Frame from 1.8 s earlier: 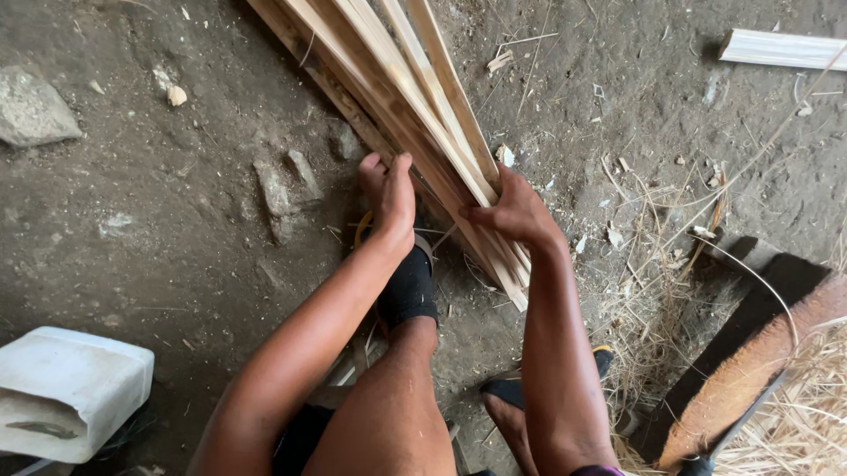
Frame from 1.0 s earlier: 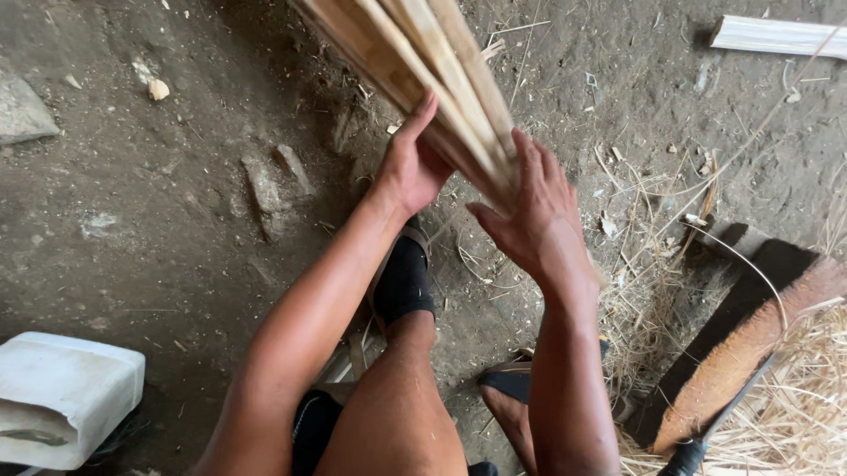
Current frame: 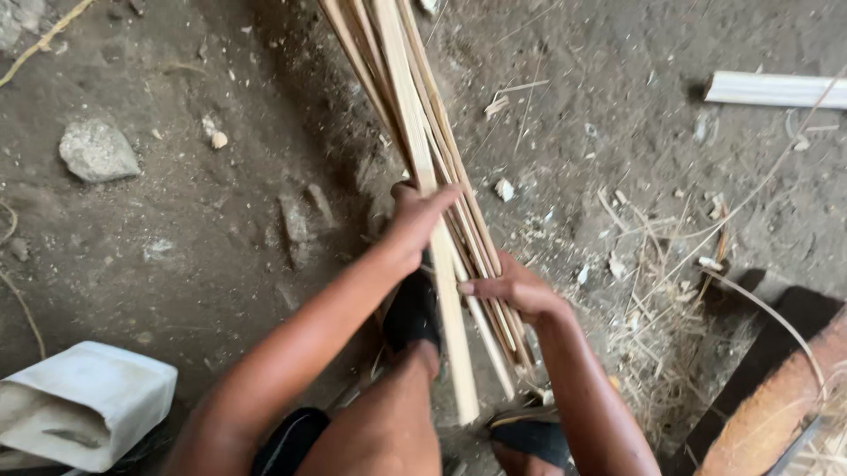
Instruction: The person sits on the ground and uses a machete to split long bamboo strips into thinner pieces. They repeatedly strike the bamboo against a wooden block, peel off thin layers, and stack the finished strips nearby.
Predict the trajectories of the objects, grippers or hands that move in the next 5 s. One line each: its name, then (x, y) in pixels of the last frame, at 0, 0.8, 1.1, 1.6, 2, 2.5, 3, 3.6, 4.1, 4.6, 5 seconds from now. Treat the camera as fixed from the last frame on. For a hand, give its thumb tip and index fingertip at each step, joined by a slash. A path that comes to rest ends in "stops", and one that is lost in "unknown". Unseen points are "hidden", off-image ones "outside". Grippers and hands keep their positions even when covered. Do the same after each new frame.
bundle of split bamboo strips: (426, 165) (445, 132) (403, 190) (426, 368) (399, 377) outside hidden outside outside outside outside
left hand: (466, 192)/(449, 190) (482, 188)/(478, 177) outside/(446, 436) outside unknown
right hand: (471, 294)/(471, 262) (535, 438)/(594, 331) outside unknown

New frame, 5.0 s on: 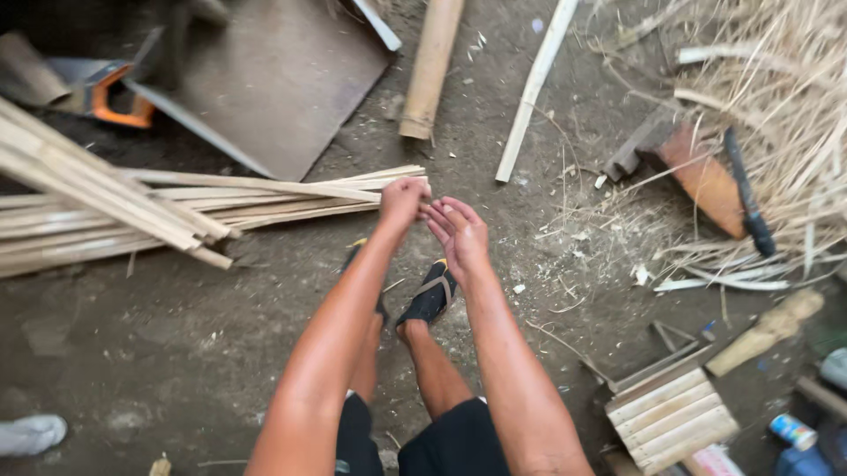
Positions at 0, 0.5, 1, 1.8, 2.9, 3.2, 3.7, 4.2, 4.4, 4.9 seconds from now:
thick bamboo pole: (434, 59) (451, 75) (601, 149) (816, 246) outside outside outside outside outside outside
black-handled machete: (745, 189) (745, 189) (745, 189) (745, 189) (745, 189) (677, 223) (711, 230) outside outside outside
left hand: (416, 183)/(420, 183) (450, 152)/(419, 143) (574, 331)/(555, 298) (739, 268)/(751, 228) (781, 278)/(739, 301) (830, 302)/(774, 317) outside/(810, 309) outside outside outside
right hand: (447, 209)/(443, 200) (485, 170)/(482, 165) (567, 252)/(596, 219) (724, 310)/(757, 294) (717, 237)/(711, 234) (672, 253)/(693, 236) (698, 274)/(695, 273) (842, 347)/outside outside outside

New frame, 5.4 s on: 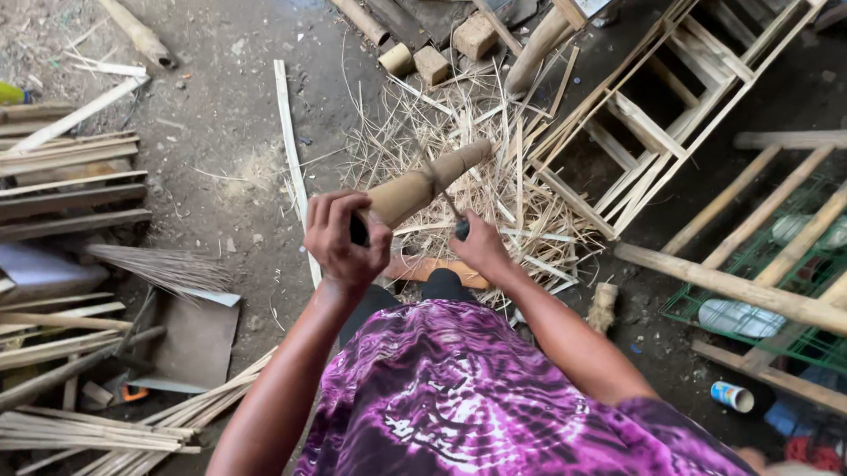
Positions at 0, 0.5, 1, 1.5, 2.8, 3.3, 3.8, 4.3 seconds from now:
thick bamboo pole: (423, 185) (396, 206) (309, 233) (330, 263) (346, 239) (344, 232) (359, 241) (357, 240)
black-handled machete: (443, 193) (430, 191) (389, 212) (339, 237) (378, 242) (379, 217) (374, 254) (306, 250)
left hand: (372, 216)/(361, 202) (331, 216)/(308, 201) (257, 270)/(216, 235) (279, 310)/(263, 293) (296, 292)/(281, 276) (275, 259)/(251, 258) (317, 303)/(291, 289) (314, 300)/(288, 286)
right hand: (451, 237)/(457, 230) (451, 239)/(458, 224) (434, 263)/(442, 247) (398, 282)/(403, 269) (417, 268)/(418, 256) (437, 265)/(439, 254) (401, 283)/(400, 260) (402, 290)/(402, 268)

